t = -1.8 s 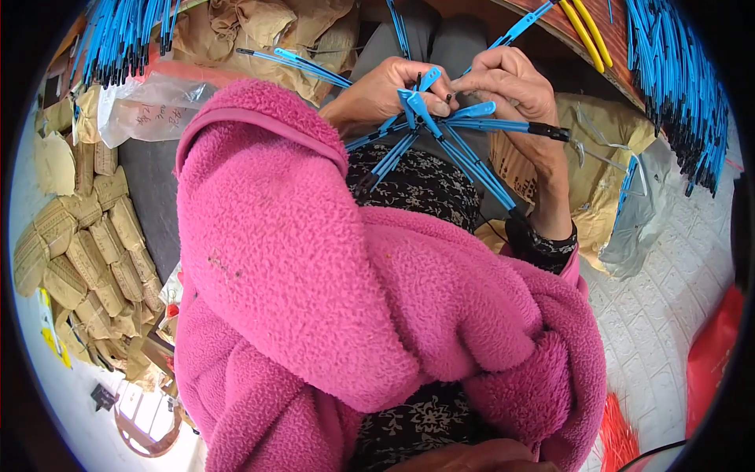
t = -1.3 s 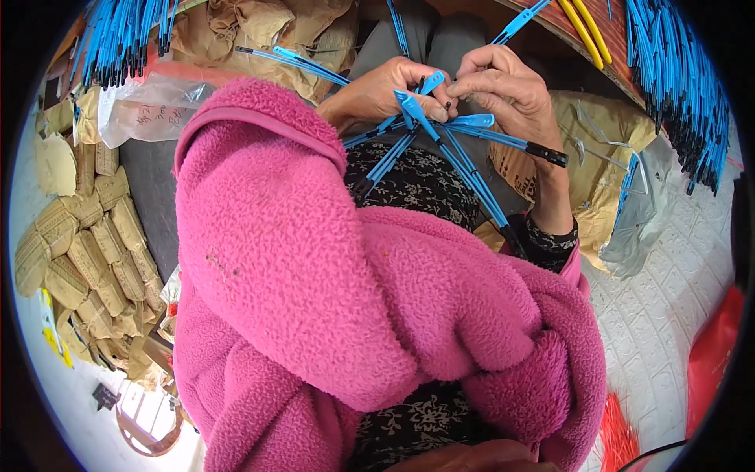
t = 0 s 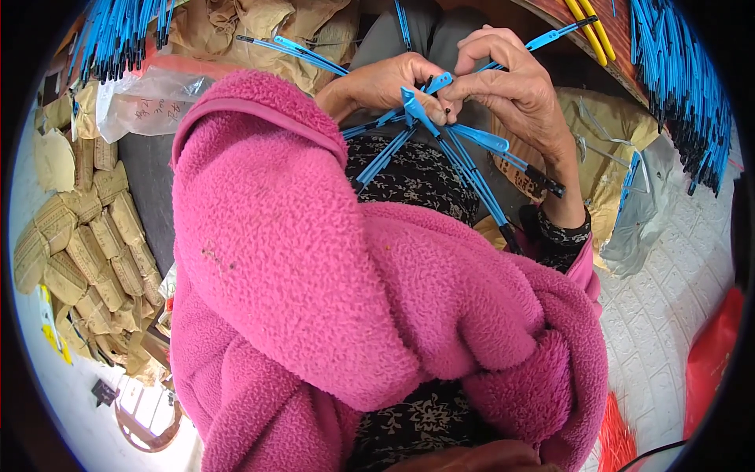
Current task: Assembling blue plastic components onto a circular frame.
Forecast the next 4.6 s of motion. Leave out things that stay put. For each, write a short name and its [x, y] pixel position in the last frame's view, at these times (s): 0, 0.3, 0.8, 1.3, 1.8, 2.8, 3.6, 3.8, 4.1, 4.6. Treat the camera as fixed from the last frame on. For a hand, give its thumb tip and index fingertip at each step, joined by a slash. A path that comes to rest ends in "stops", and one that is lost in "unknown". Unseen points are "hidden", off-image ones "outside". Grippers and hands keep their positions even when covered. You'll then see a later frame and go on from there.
blue umbrella rib frame with black hub and threading wire: [422, 116] [422, 115] [422, 115] [422, 116] [423, 114] [409, 83] [423, 83] [424, 85] [425, 87] [430, 96]
left hand: [441, 125]/[448, 117] [442, 122]/[454, 115] [442, 121]/[454, 115] [441, 121]/[454, 113] [442, 112]/[456, 105] [466, 40]/[465, 40] [479, 49]/[483, 43] [478, 52]/[482, 45] [483, 54]/[484, 49] [490, 77]/[496, 72]
right hand: [468, 101]/[454, 89] [465, 100]/[450, 90] [466, 98]/[454, 85] [461, 100]/[448, 86] [467, 89]/[455, 78] [532, 129]/[559, 110] [492, 67]/[495, 56] [491, 69]/[494, 56] [490, 70]/[493, 60] [504, 63]/[507, 59]

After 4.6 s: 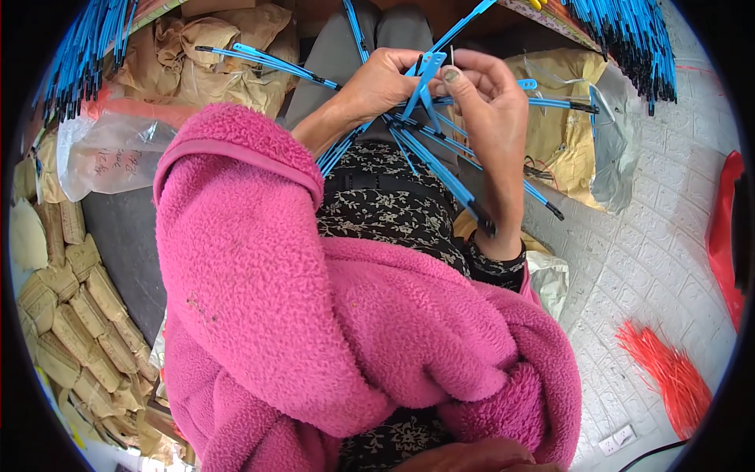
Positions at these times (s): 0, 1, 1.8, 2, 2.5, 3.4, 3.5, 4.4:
blue umbrella rib frame with black hub and threading wire: [389, 113] [392, 118] [402, 119] [412, 120] [386, 135] [366, 139] [369, 135] [369, 133]
left hand: [443, 84]/[448, 78] [433, 118]/[437, 114] [419, 105]/[419, 100] [419, 106]/[419, 99] [336, 73]/[349, 66] [328, 134]/[326, 121] [336, 127]/[336, 113] [337, 109]/[344, 97]
right hand: [456, 66]/[458, 63] [468, 85]/[470, 89] [442, 94]/[436, 76] [466, 82]/[464, 69] [357, 52]/[367, 49] [357, 103]/[355, 98] [366, 88]/[366, 84] [380, 75]/[381, 75]

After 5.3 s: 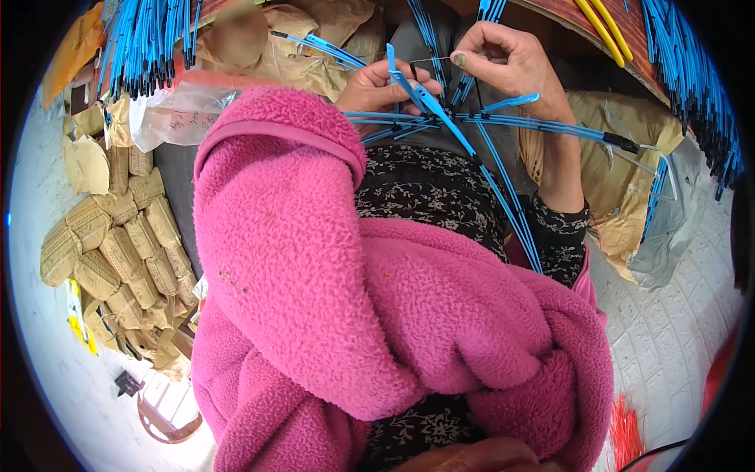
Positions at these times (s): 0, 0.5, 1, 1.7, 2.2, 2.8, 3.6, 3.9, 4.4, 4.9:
left hand: [412, 85]/[416, 78] [414, 84]/[414, 75] [428, 81]/[429, 74] [422, 82]/[430, 70] [409, 61]/[412, 48] [405, 59]/[410, 48] [404, 86]/[399, 75] [313, 65]/[314, 61] [333, 21]/[345, 10] [342, 26]/[357, 11]
right hand: [461, 60]/[466, 58] [462, 57]/[467, 58] [453, 60]/[460, 62] [461, 54]/[462, 58] [445, 54]/[456, 60] [444, 50]/[457, 61] [458, 66]/[451, 62] [485, 73]/[476, 70] [481, 60]/[475, 60] [484, 63]/[479, 67]

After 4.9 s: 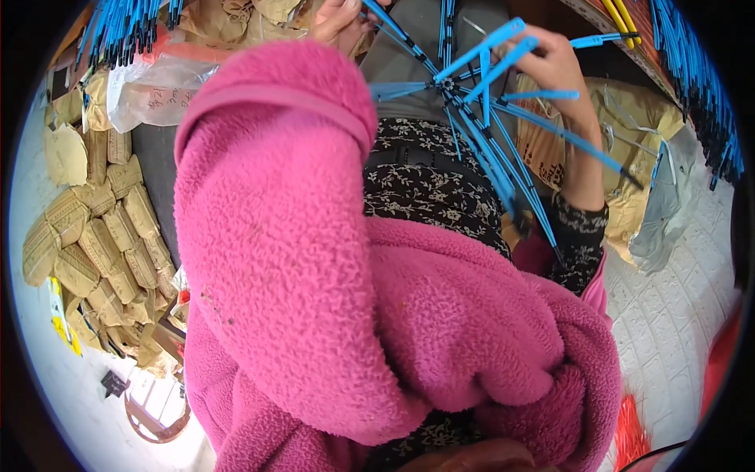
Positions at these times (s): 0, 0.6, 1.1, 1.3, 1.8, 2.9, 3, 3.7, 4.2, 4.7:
blue umbrella rib frame with black hub and threading wire: [449, 88] [443, 67] [434, 73] [432, 76] [436, 73] [448, 75] [451, 74] [475, 91] [478, 98] [482, 96]
left hand: outside outside [402, 3]/outside [406, 10]/outside [406, 30]/[402, 15] [433, 20]/[428, 6] [440, 19]/[436, 6] [471, 54]/[481, 45] [472, 56]/[474, 53] [485, 77]/[490, 73]
right hand: [500, 47]/[493, 51] outside [451, 43]/[444, 38] [460, 24]/[453, 20] [459, 34]/[452, 29] [455, 35]/[459, 41] [452, 33]/[458, 39] [480, 59]/[494, 69] [493, 84]/[497, 75] [503, 74]/[506, 79]

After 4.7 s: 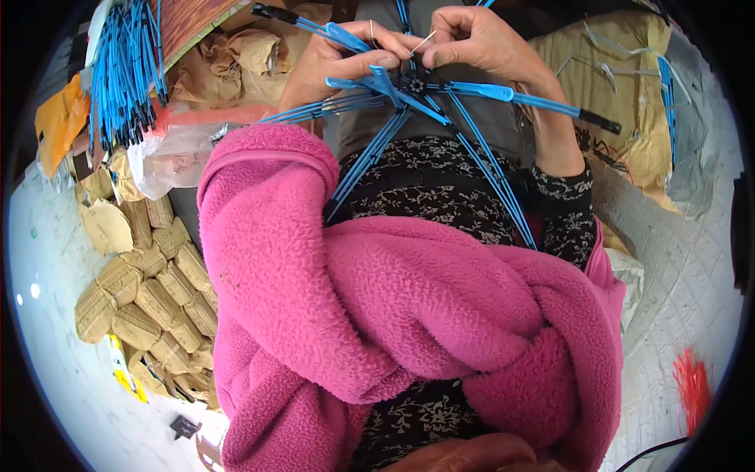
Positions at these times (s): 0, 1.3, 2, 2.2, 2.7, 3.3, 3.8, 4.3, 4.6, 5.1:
blue umbrella rib frame with black hub and threading wire: [415, 86] [396, 108] [402, 108] [403, 116] [418, 108] [426, 130] [443, 115] [467, 126] [494, 112] [464, 131]
left hand: [398, 64]/[405, 58] [343, 6]/[350, 2] [369, 84]/[372, 75] [351, 81]/[351, 74] [405, 55]/[416, 49] [422, 70]/[428, 55] [487, 78]/[492, 45] [490, 70]/[493, 48] [504, 53]/[515, 21] [483, 56]/[495, 44]
right hand: [430, 53]/[444, 57] [442, 121]/[444, 98] [488, 22]/[466, 15] [469, 48]/[446, 40] [437, 69]/[423, 64] [451, 86]/[435, 58] [492, 80]/[489, 63] [521, 90]/[518, 70] [527, 43]/[533, 28] [524, 85]/[524, 75]

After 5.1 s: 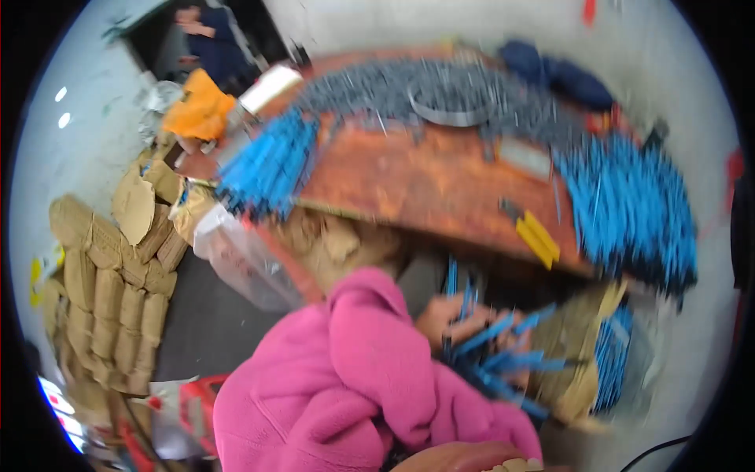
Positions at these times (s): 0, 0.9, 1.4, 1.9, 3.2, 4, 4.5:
blue umbrella rib frame with black hub and threading wire: [455, 358] [450, 343] [449, 349] [447, 353] [431, 345] [446, 343] [450, 348]
left hand: [480, 323]/[488, 317] [454, 359]/[454, 335] [446, 264]/[442, 272] [449, 281]/[439, 281] [438, 311]/[442, 307] [451, 308]/[458, 303] [450, 318]/[460, 314]
right hand: [495, 340]/[498, 334] [480, 374]/[480, 359] [524, 371]/[516, 359] [523, 366]/[513, 360] [474, 353]/[456, 340] [480, 342]/[466, 328] [470, 361]/[456, 346]

